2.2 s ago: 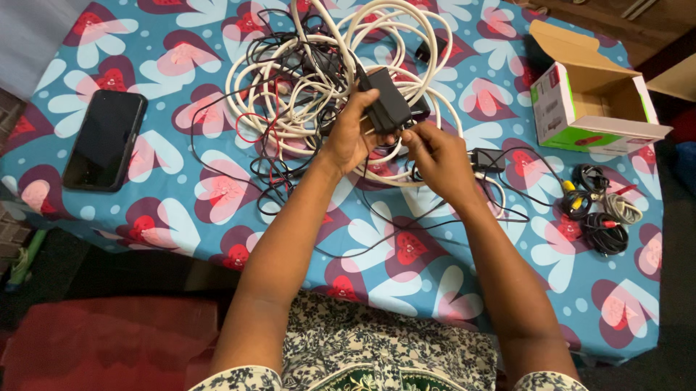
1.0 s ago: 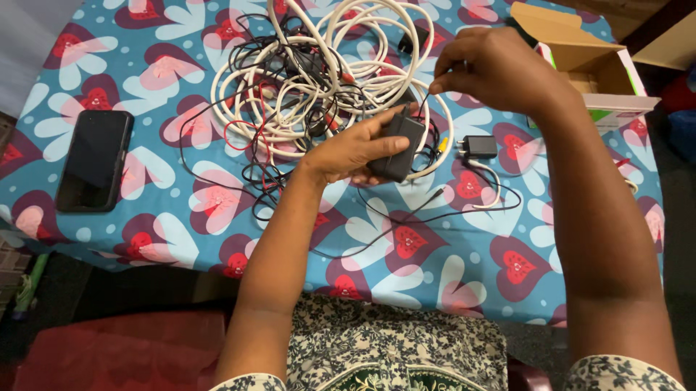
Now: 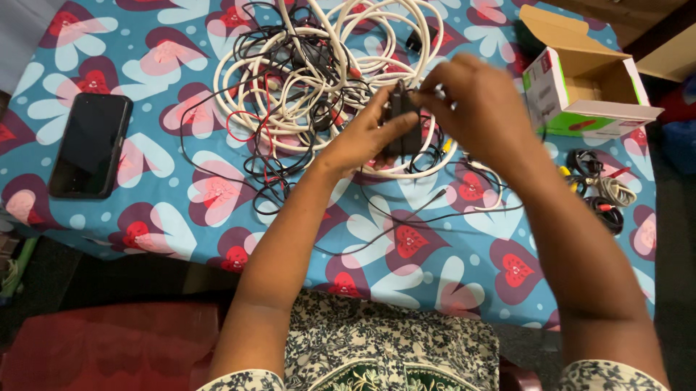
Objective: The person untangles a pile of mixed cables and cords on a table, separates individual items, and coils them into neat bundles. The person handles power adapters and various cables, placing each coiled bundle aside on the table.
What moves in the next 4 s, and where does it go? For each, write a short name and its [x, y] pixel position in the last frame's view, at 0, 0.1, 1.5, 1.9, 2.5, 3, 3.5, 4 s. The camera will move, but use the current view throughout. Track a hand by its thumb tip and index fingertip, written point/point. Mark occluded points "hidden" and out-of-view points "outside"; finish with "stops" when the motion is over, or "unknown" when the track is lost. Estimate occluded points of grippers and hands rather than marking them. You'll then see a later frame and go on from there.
black power adapter with cord: [403, 123] [399, 116] [378, 90] [396, 120] [409, 134] [409, 118] [391, 96] [379, 88]
left hand: [414, 118]/[411, 96] [400, 102]/[400, 84] [358, 65]/[384, 81] [388, 90]/[410, 111] [415, 123]/[421, 116] [418, 105]/[417, 99] [375, 79]/[388, 78] [355, 62]/[387, 89]
right hand: [420, 100]/[432, 90] [410, 120]/[418, 111] [441, 161]/[433, 176] [462, 133]/[458, 143] [442, 55]/[451, 45] [435, 71]/[442, 67] [404, 159]/[404, 155] [419, 164]/[410, 175]

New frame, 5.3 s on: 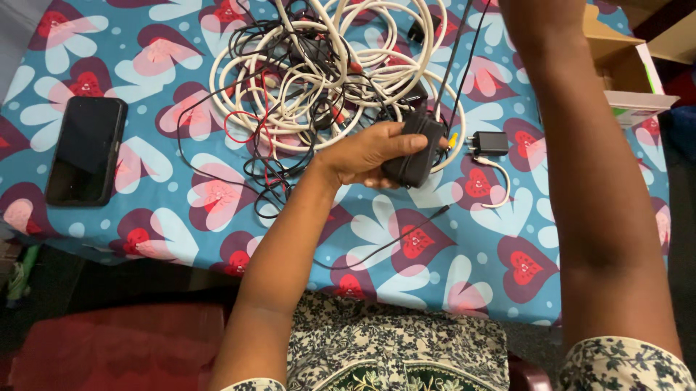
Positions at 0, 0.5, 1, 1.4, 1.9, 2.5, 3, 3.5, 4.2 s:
black power adapter with cord: [413, 150] [409, 129] [375, 89] [381, 99] [389, 105] [378, 103] [377, 98] [362, 94] [382, 125]
left hand: [421, 141]/[443, 146] [423, 122]/[418, 117] [391, 99]/[363, 62] [386, 115]/[371, 71] [403, 121]/[378, 75] [391, 105]/[378, 90] [371, 96]/[377, 85] [350, 73]/[366, 83] [368, 101]/[408, 119]

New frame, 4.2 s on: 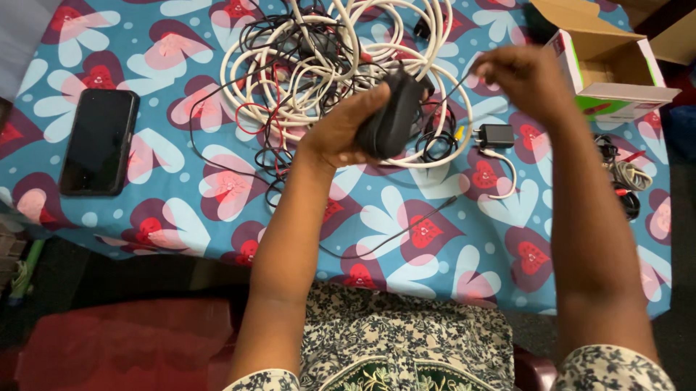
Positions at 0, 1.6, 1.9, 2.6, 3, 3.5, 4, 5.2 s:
black power adapter with cord: [390, 115] [411, 138] [392, 111] [391, 94] [342, 60] [345, 64] [436, 138] [426, 137]
left hand: [380, 86]/[416, 105] [428, 132]/[420, 134] [404, 107]/[390, 102] [403, 106]/[383, 70] [370, 65]/[337, 38] [368, 67]/[333, 37] [445, 157]/[437, 119] [436, 154]/[429, 115]

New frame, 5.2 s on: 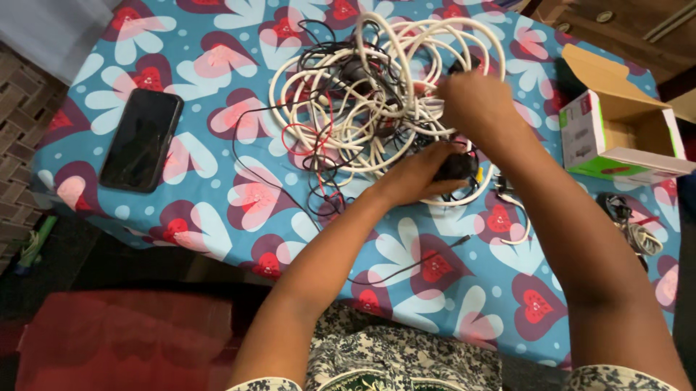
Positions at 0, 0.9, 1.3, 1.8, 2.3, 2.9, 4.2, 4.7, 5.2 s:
black power adapter with cord: [455, 167] [438, 137] [441, 138] [430, 132] [416, 129] [438, 181] [437, 154] [437, 143] [432, 139]
left hand: [463, 187]/[461, 147] [450, 156]/[437, 116] [452, 160]/[442, 116] [442, 140]/[425, 101] [417, 116]/[420, 112] [452, 163]/[453, 177] [442, 136]/[436, 145] [429, 121]/[437, 133] [430, 123]/[439, 142]
right hand: [461, 92]/[452, 94] [496, 128]/[501, 100] [475, 131]/[480, 125] [457, 154]/[444, 169] [425, 171]/[417, 185] [481, 162]/[476, 154] [501, 207]/[495, 194] [459, 221]/[458, 208] [457, 206]/[450, 177]

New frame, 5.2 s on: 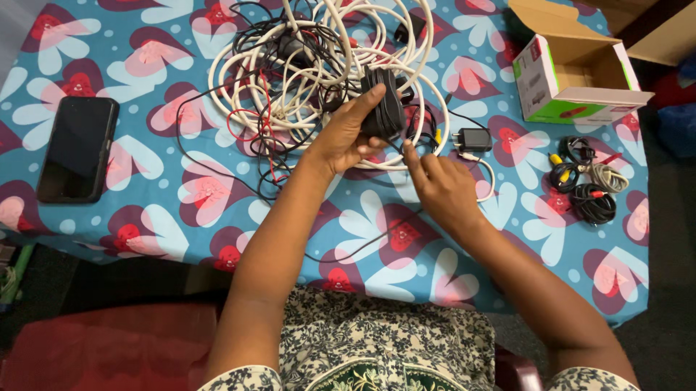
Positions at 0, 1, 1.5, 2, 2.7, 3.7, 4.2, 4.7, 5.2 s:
black power adapter with cord: [383, 105] [391, 135] [405, 143] [395, 123] [383, 113] [388, 123] [402, 161] [408, 163] [407, 151]
left hand: [376, 88]/[391, 107] [386, 125]/[418, 131] [420, 146]/[418, 140] [412, 124]/[404, 120] [374, 95]/[391, 112] [373, 99]/[409, 120] [403, 161]/[418, 128] [407, 166]/[425, 141] [415, 150]/[422, 126]
right hand: [420, 171]/[408, 142] [485, 61]/[476, 54] [453, 34]/outside [460, 21]/[460, 12] [429, 155]/[425, 152] [439, 158]/[427, 151] [440, 123]/[430, 112] [442, 125]/[433, 108] [443, 128]/[432, 103]

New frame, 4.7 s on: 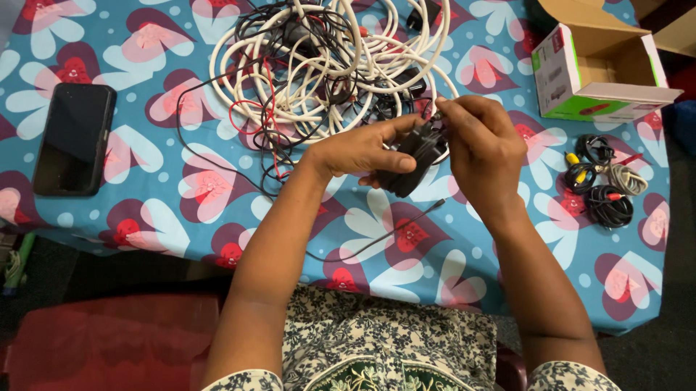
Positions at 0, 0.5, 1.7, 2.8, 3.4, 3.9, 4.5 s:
black power adapter with cord: [412, 159] [412, 146] [409, 117] [416, 91] [511, 152] [552, 134] [553, 132]
left hand: [411, 162]/[432, 134] [421, 146]/[429, 118] [426, 140]/[411, 92] [418, 111]/[415, 94] [497, 150]/[499, 133] [553, 145]/[539, 113] [562, 139]/[541, 114]
right hand: [452, 119]/[442, 100] [453, 122]/[442, 94] [433, 131]/[422, 124] [426, 124]/[432, 86] [543, 146]/[540, 133] [576, 126]/[579, 128] [580, 121]/[583, 117]

